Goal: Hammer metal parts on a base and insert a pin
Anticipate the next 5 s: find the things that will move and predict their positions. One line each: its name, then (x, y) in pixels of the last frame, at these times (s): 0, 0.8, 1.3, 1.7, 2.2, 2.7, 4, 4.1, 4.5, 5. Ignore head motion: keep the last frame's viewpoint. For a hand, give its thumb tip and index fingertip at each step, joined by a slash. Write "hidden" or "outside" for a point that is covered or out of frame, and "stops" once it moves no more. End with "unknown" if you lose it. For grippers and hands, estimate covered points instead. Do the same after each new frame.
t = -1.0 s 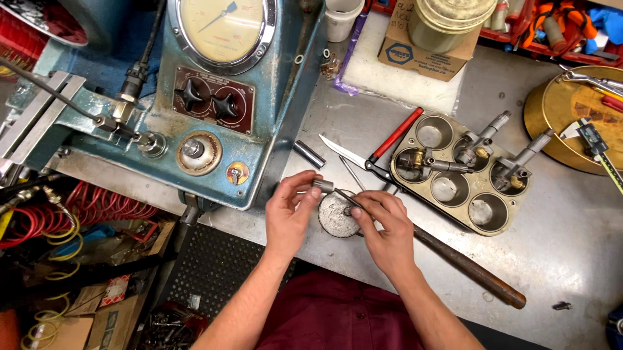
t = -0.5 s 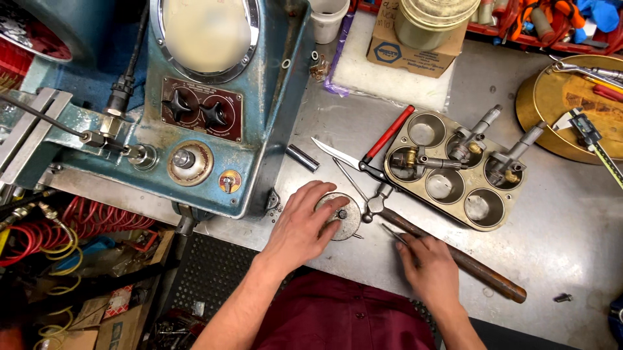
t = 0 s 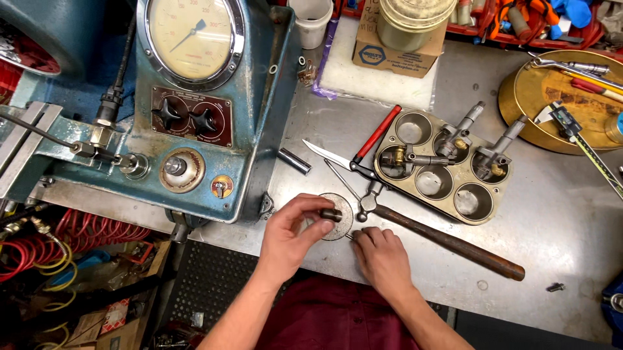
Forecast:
short steel cylinder part: (331, 214) (400, 226) (445, 225) (462, 222) (464, 230) (456, 219) (449, 125) (430, 115) (457, 124) (503, 140)
small silver pin: (350, 236) (415, 234) (461, 234) (481, 231) hidden hidden hidden hidden hidden hidden
left hand: (335, 224)/(335, 207) (391, 232)/(395, 217) (428, 230)/(431, 214) (439, 227)/(439, 211) (440, 236)/(439, 221) (430, 227)/(431, 213) (378, 172)/(385, 148) (352, 176)/(357, 159) (344, 194)/(348, 183) (509, 278)/(516, 270)
right hand: (355, 243)/(358, 234) (413, 238)/(411, 235) (445, 234)/(434, 236) (456, 228)/(447, 230) (452, 231)/(442, 236) (455, 220)/(443, 234) (435, 138)/(446, 120) (425, 129)/(430, 112) (428, 134)/(420, 127) (505, 296)/(490, 283)

